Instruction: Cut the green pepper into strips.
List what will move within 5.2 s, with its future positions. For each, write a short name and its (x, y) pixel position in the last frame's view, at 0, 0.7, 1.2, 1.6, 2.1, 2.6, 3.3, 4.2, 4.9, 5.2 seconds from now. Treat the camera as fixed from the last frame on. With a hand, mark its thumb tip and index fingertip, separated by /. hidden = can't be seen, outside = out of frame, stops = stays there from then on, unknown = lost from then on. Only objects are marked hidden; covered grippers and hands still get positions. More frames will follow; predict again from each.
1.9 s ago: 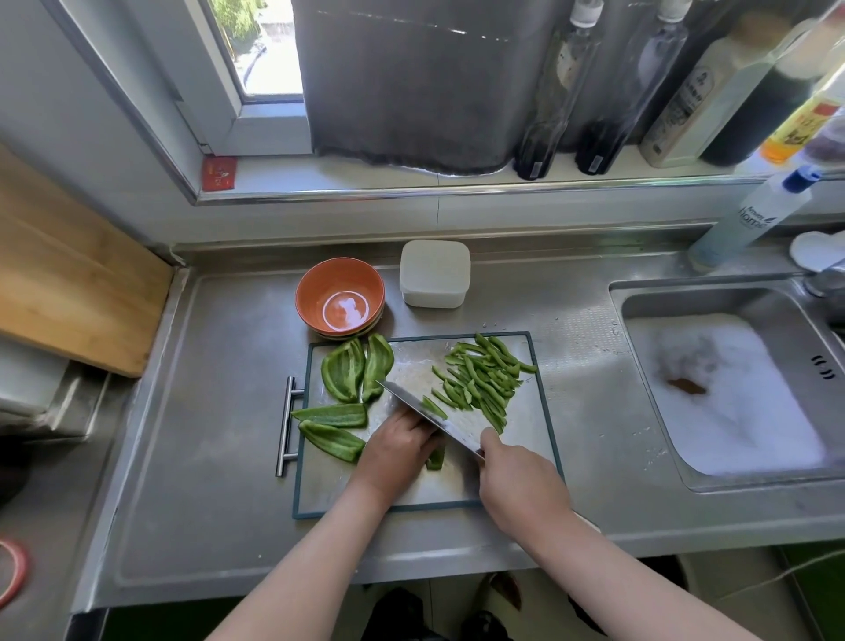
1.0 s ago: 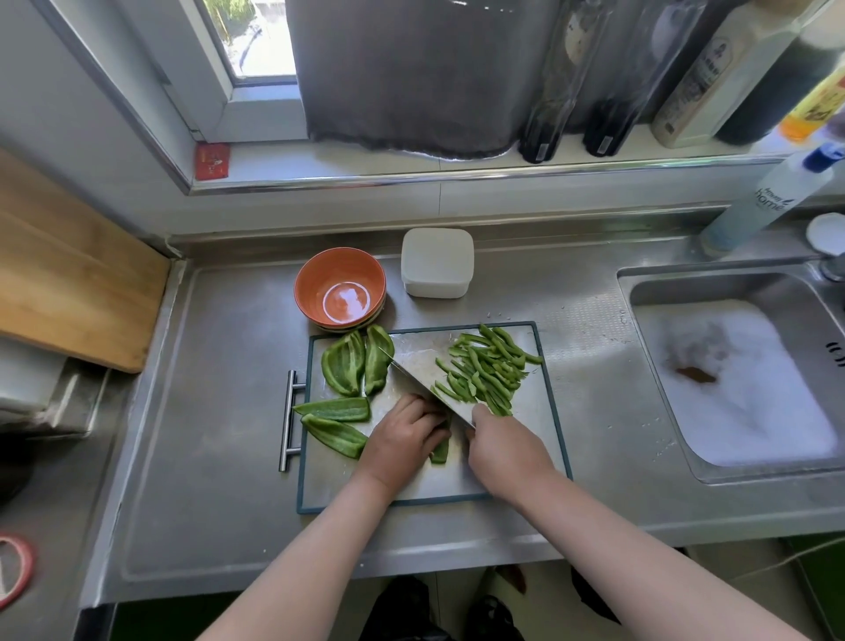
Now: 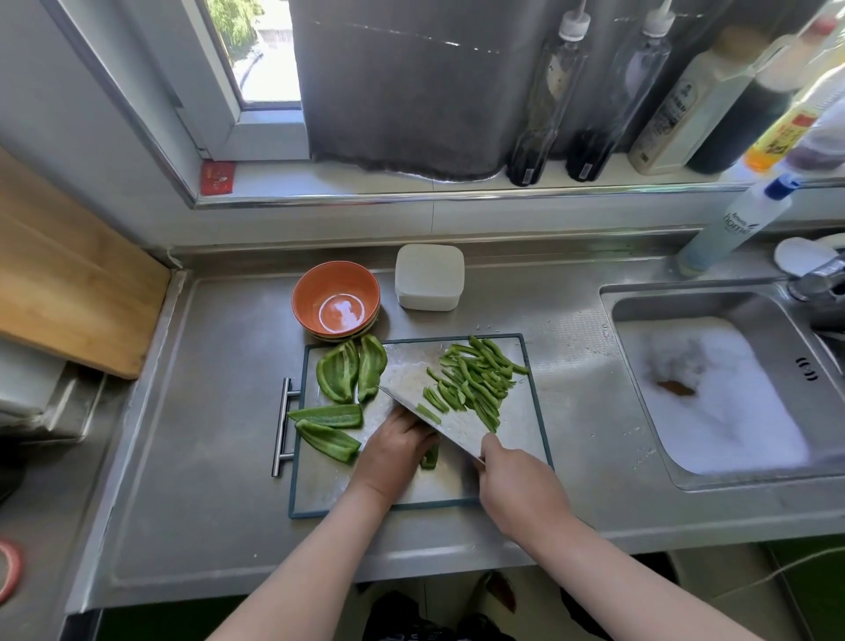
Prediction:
left hand: (436, 431)/(434, 421) (437, 434)/(431, 431) (441, 435)/(437, 438) (437, 439)/(436, 431) (428, 441)/(431, 426) (435, 435)/(436, 432) (427, 443)/(427, 445) (425, 450)/(435, 446) (429, 440)/(433, 445) (426, 447)/(430, 450)
right hand: (488, 461)/(488, 461) (494, 456)/(490, 457) (505, 445)/(500, 446) (495, 460)/(493, 461) (499, 468)/(491, 464) (491, 465)/(483, 459) (490, 448)/(483, 448) (484, 463)/(481, 459) (492, 463)/(487, 465) (486, 449)/(482, 455)

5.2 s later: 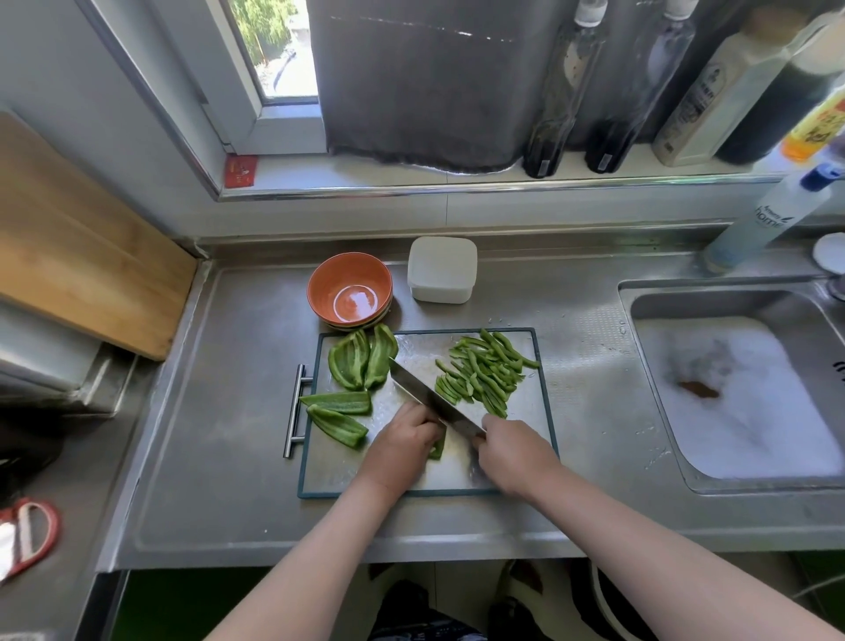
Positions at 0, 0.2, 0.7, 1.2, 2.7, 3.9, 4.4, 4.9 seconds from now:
steel cleaver: (444, 407) (441, 418) (444, 427) (434, 415) (440, 421) (445, 436) (433, 420) (429, 423)
left hand: (432, 436)/(436, 439) (428, 443)/(437, 439) (430, 444)/(443, 434) (433, 434)/(439, 433) (428, 443)/(438, 439) (426, 452)/(435, 444) (427, 446)/(433, 445) (436, 452)/(432, 456)
right hand: (490, 440)/(487, 446) (489, 446)/(489, 450) (500, 464)/(495, 463) (487, 450)/(479, 449) (489, 458)/(485, 459) (502, 468)/(499, 471) (485, 456)/(477, 457) (486, 454)/(479, 456)

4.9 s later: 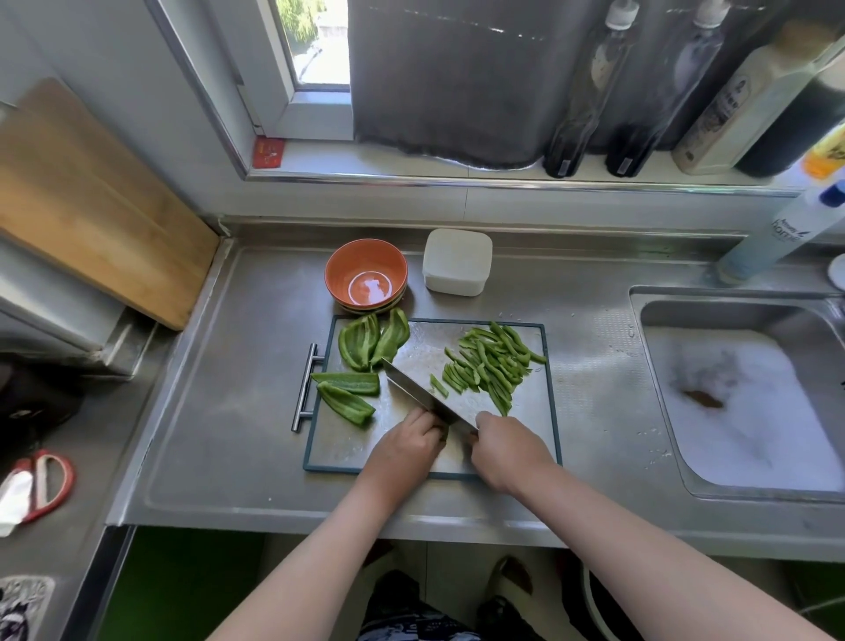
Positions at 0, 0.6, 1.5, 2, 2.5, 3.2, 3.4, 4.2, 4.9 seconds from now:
steel cleaver: (436, 406) (441, 417) (441, 407) (439, 410) (448, 412) (442, 406) (443, 416) (432, 402) (448, 422)
right hand: (489, 439)/(482, 441) (492, 449)/(493, 452) (490, 441)/(487, 445) (492, 441)/(491, 446) (497, 450)/(495, 451) (490, 439)/(488, 441) (490, 447)/(494, 455) (483, 438)/(479, 440) (490, 448)/(496, 459)

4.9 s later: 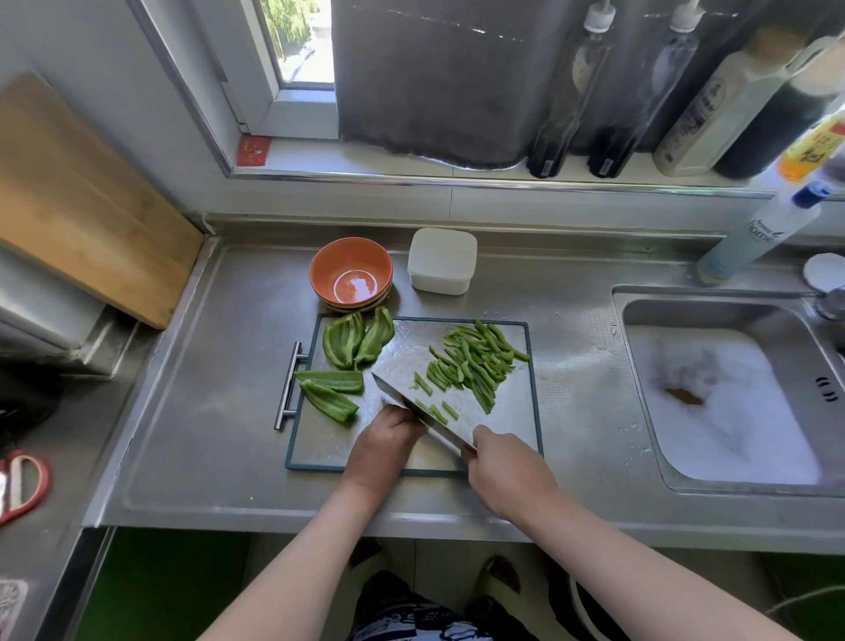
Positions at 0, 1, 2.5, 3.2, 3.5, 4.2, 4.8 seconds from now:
steel cleaver: (430, 419) (422, 404) (423, 407) (424, 402) (441, 402) (464, 368) (458, 370)
left hand: (419, 437)/(425, 427) (417, 437)/(421, 431) (420, 424)/(418, 432) (428, 420)/(424, 426) (428, 423)/(429, 418) (352, 347)/(370, 344) (410, 343)/(448, 343)
right hand: (471, 445)/(477, 455) (469, 436)/(469, 440) (462, 435)/(467, 445) (474, 435)/(470, 439) (488, 429)/(489, 439) (518, 378)/(513, 373) (511, 367)/(500, 361)

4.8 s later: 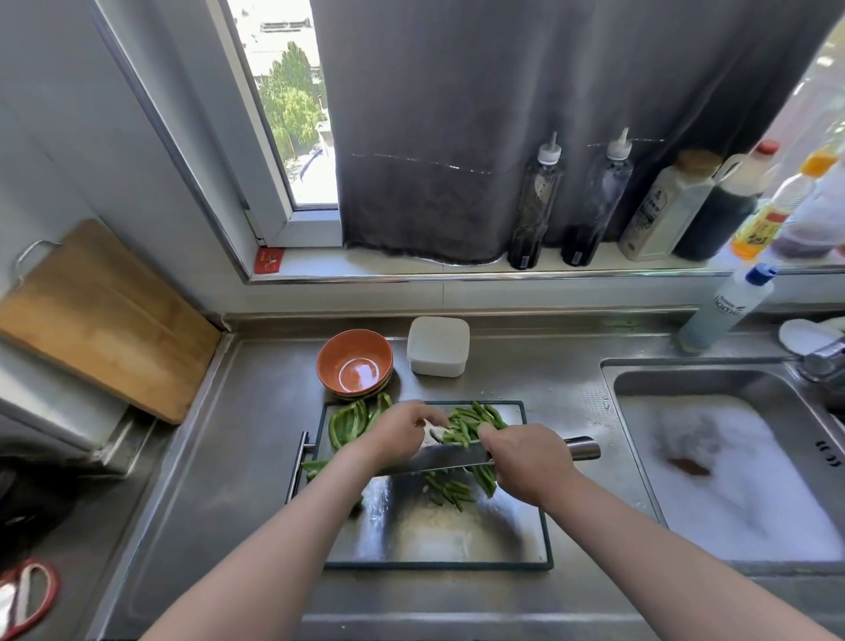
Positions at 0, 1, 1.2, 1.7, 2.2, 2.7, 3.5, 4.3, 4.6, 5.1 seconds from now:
steel cleaver: (456, 456) (466, 442) (469, 454) (439, 473) (417, 443) (416, 427) (415, 435) (415, 473) (417, 475) (419, 480)
green pepper half: (383, 404) (383, 404) (383, 404) (383, 404) (378, 417) (395, 432) (399, 472) (422, 482) (406, 476) (380, 466)
left hand: (410, 431)/(445, 428) (444, 497)/(427, 471) (451, 484)/(446, 470) (360, 464)/(375, 444) (356, 454)/(373, 435) (363, 440)/(390, 425) (383, 476)/(385, 465) (408, 498)/(422, 488) (413, 504)/(427, 489) (412, 495)/(426, 485)
right hand: (506, 451)/(495, 446) (497, 469)/(510, 480) (497, 480)/(510, 491) (459, 505)/(468, 520) (432, 471)/(440, 485) (432, 452)/(439, 466) (434, 459)/(442, 473) (446, 509)/(447, 509) (450, 513)/(449, 512) (454, 515)/(452, 513)

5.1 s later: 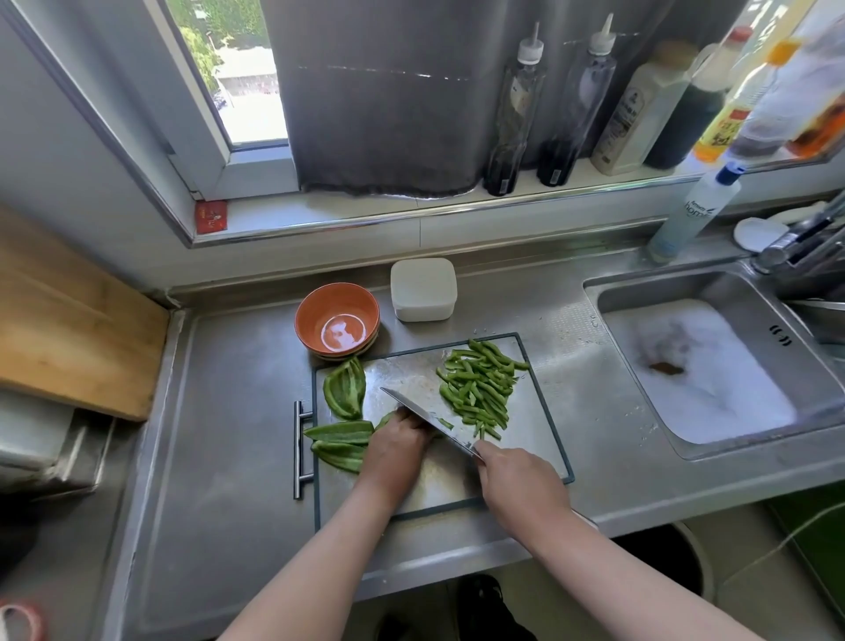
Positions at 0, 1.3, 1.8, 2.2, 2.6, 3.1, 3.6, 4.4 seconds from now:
steel cleaver: (438, 426) (433, 404) (430, 422) (438, 427) (435, 420) (419, 401) (419, 415) (434, 425)
right hand: (481, 452)/(477, 451) (472, 429)/(470, 437) (477, 452)/(472, 451) (487, 454)/(483, 460) (485, 451)/(478, 453) (463, 429)/(460, 437) (469, 443)/(466, 446) (483, 453)/(479, 454)

